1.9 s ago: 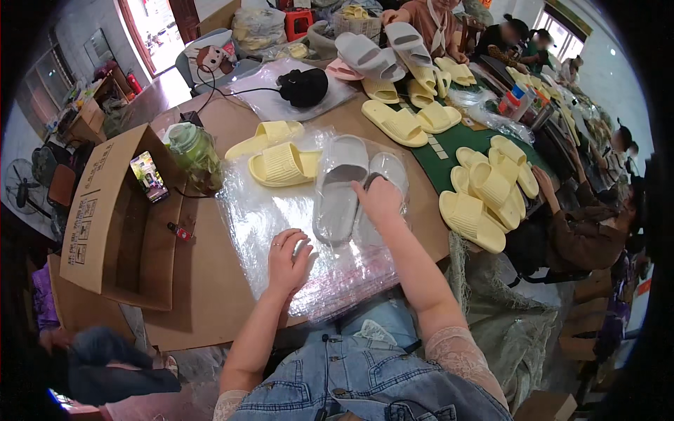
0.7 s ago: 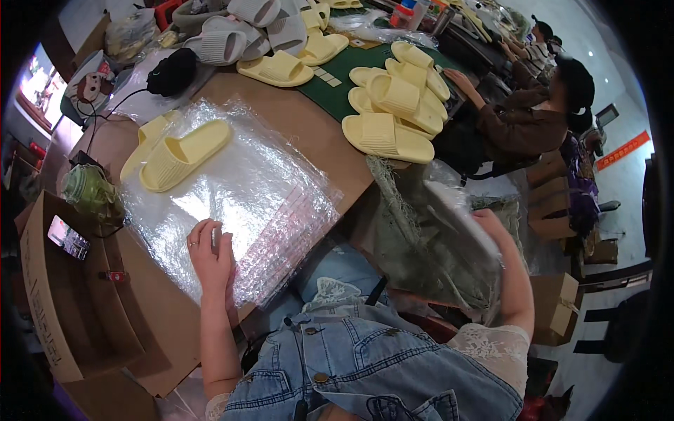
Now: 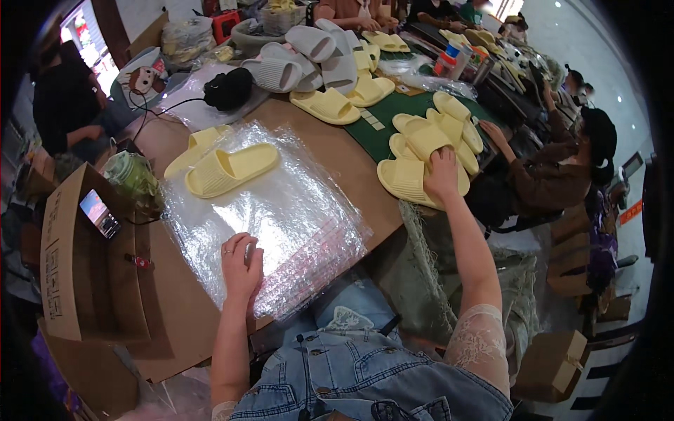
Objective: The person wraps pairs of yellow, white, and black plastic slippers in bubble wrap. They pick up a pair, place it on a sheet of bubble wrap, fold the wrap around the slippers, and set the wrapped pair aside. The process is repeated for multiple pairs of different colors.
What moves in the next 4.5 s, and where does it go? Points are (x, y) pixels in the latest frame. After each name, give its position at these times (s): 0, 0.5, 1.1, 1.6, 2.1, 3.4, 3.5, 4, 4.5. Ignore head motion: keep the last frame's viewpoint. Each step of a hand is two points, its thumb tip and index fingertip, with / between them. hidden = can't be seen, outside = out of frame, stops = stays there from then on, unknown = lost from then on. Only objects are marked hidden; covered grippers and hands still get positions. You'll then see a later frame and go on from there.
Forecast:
pair of yellow slippers: (423, 165) (357, 163) (285, 200) (284, 202) (284, 200) (284, 199) (285, 200) (307, 183) (331, 255)
clear plastic bag: hidden hidden hidden hidden hidden (227, 240) (227, 240) (227, 240) (243, 246)
left hand: (258, 252)/(254, 242) (260, 252)/(255, 241) (263, 249)/(255, 236) (263, 250)/(256, 237) (263, 250)/(255, 237) (263, 250)/(257, 240) (265, 250)/(257, 240) (277, 275)/(256, 244) (249, 250)/(247, 247)
right hand: (424, 172)/(434, 155) (376, 167)/(382, 156) (293, 203)/(301, 185) (298, 214)/(303, 190) (293, 202)/(305, 190) (289, 191)/(307, 198) (289, 191)/(307, 198) (320, 181)/(325, 189) (343, 253)/(340, 244)

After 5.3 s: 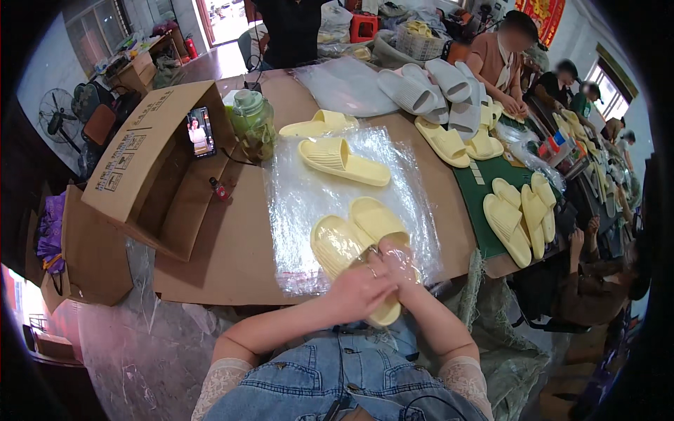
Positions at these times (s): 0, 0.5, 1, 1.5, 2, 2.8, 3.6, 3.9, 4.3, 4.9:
pair of yellow slippers: (362, 249) (403, 202) (391, 210) (392, 210) (389, 207) (396, 223) (532, 330) (475, 362) (471, 326) hidden
clear plastic bag: (363, 242) (406, 233) (394, 231) (394, 229) (393, 226) (399, 238) (529, 337) (475, 364) (470, 328) hidden
left hand: (392, 292)/(402, 282) (383, 305)/(402, 296) (358, 261)/(358, 241) (348, 245)/(344, 221) (347, 245)/(344, 222) (346, 243)/(341, 218) (348, 244)/(342, 220) (346, 243)/(340, 222) (338, 243)/(335, 224) (338, 243)/(335, 222)
right hand: (370, 255)/(379, 253) (408, 196)/(415, 208) (390, 321)/(379, 301) (394, 214)/(413, 211) (390, 206)/(404, 210) (402, 221)/(410, 226) (540, 327)/(544, 330) (484, 358)/(486, 359) (494, 328)/(498, 328) (526, 226)/(539, 220)

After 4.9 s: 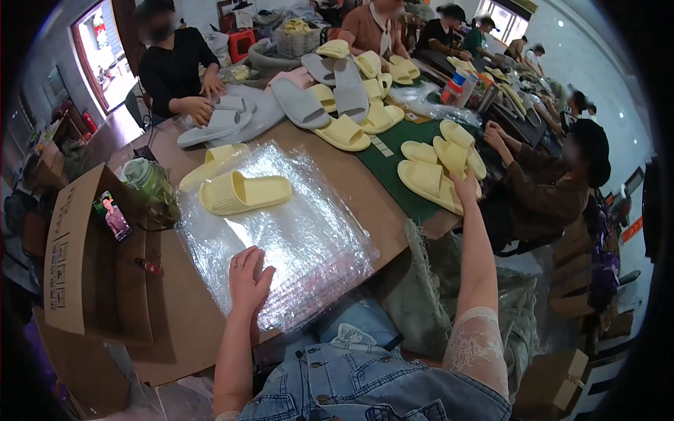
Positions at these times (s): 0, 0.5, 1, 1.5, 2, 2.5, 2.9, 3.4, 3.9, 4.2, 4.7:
pair of yellow slippers: (459, 153) (399, 129) (305, 213) (299, 206) (305, 213) (309, 238) (349, 255) (352, 282) (341, 291) (305, 271) (299, 207)
clear plastic bag: (284, 242) (284, 242) (284, 242) (284, 242) (284, 242) (284, 242) (284, 242) (273, 258) (279, 255) (290, 262) (307, 233)
left hand: (271, 271)/(260, 253) (272, 271)/(262, 253) (273, 269)/(261, 251) (274, 268)/(264, 252) (274, 267)/(263, 252) (273, 267)/(263, 252) (288, 286)/(274, 257) (269, 265)/(269, 260) (306, 275)/(306, 270) (353, 308)/(354, 300) (345, 312)/(349, 300)
right hand: (453, 174)/(464, 163) (405, 153)/(416, 134) (305, 249)/(304, 225) (318, 202)/(322, 182) (311, 208)/(321, 206) (315, 236)/(327, 234) (358, 251)/(356, 243) (360, 278)/(354, 264) (343, 290)/(350, 283) (313, 276)/(325, 274) (299, 207)/(311, 213)

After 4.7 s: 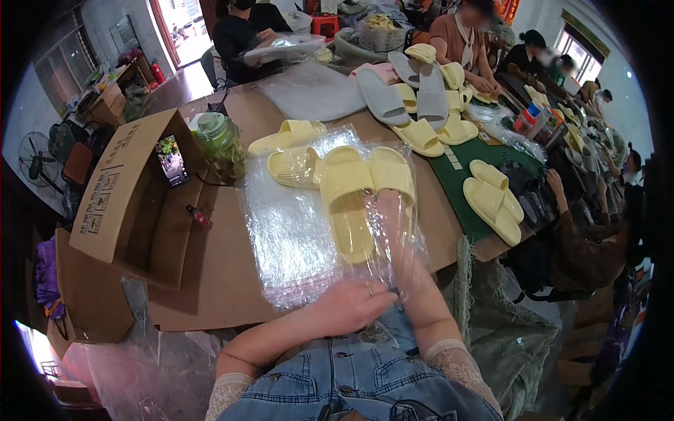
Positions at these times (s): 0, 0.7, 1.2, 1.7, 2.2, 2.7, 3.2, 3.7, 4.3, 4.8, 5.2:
pair of yellow slippers: (365, 196) (364, 207) (362, 205) (360, 201) (383, 241) (519, 302) (470, 319) hidden hidden hidden hidden
pair of yellow slippers: (492, 201) (492, 201) (492, 201) (492, 201) (492, 201) (492, 201) (492, 201) (472, 201) (428, 218) (449, 236) (426, 257)
clear plastic bag: (369, 223) (369, 227) (367, 224) (365, 220) (386, 251) (518, 313) (471, 321) hidden hidden hidden hidden
left hand: (388, 307)/(395, 297) (322, 240)/(309, 213) (322, 239)/(311, 218) (323, 239)/(313, 219) (318, 240)/(311, 222) (316, 241)/(311, 221) (311, 242)/(306, 223) (315, 241)/(310, 224) (327, 252)/(318, 228) (327, 260)/(325, 241) (346, 276)/(345, 246)
right hand: (365, 196)/(375, 205) (435, 299)/(425, 299) (359, 211)/(381, 200) (362, 197)/(376, 199) (390, 243)/(401, 243) (529, 299)/(531, 301) (493, 306)/(496, 309) (479, 206)/(483, 193) (431, 219)/(438, 222) (461, 239)/(462, 232) (438, 262)/(436, 249)

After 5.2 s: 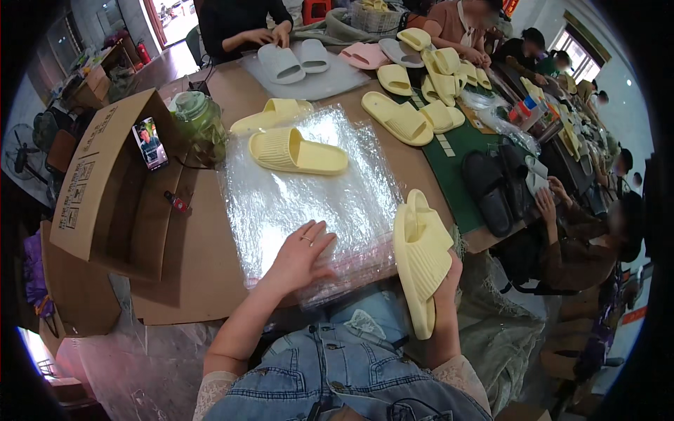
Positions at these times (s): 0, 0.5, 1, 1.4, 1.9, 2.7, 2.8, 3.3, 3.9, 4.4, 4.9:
pair of yellow slippers: (422, 258) (423, 274) (405, 279) (386, 279) (397, 279) (335, 229) (336, 215) (342, 201) (340, 198) stops
clear plastic bag: (316, 216) (323, 227) (322, 224) (325, 220) (340, 225) (353, 236) (355, 229) (362, 229) (359, 221) stops
left hand: (331, 265)/(331, 233) (315, 227)/(317, 224) (327, 231)/(332, 225) (337, 233)/(343, 225) (364, 255)/(368, 243) (417, 331)/(431, 320) (418, 330)/(432, 317) (268, 200)/(272, 198) (202, 184)/(200, 187) (196, 185)/(193, 184) (281, 199)/(282, 190)
right hand: (428, 252)/(426, 239) (421, 268)/(422, 252) (402, 282)/(408, 265) (396, 286)/(392, 273) (397, 275)/(403, 272) (340, 227)/(352, 225) (343, 213)/(356, 211) (346, 197)/(359, 194) stops

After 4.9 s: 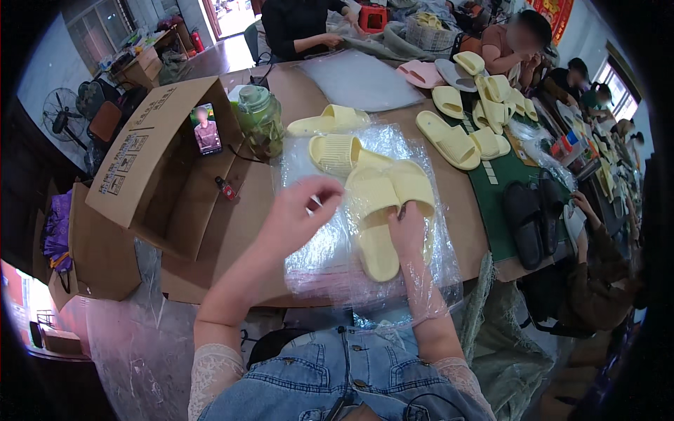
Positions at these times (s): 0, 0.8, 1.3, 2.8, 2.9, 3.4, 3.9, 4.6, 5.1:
pair of yellow slippers: (388, 209) (388, 208) (388, 202) (387, 212) (386, 211) (405, 227) (412, 228) (488, 349) (462, 345)
clear plastic bag: (397, 237) (397, 236) (398, 231) (389, 232) (387, 231) (406, 240) (412, 241) (488, 353) (461, 347)
left hand: (337, 202)/(338, 194) outside (411, 294)/(411, 288) (343, 242)/(344, 227) (344, 243)/(345, 226) (342, 237)/(339, 214) (341, 235)/(340, 215) (332, 236)/(332, 216) (332, 236)/(332, 216)
right hand: (391, 212)/(402, 211) (390, 212)/(400, 210) (389, 216)/(400, 210) (392, 222)/(415, 225) (385, 218)/(408, 221) (411, 232)/(419, 237) (418, 228)/(426, 236) (489, 343)/(485, 350) (467, 338)/(472, 342)

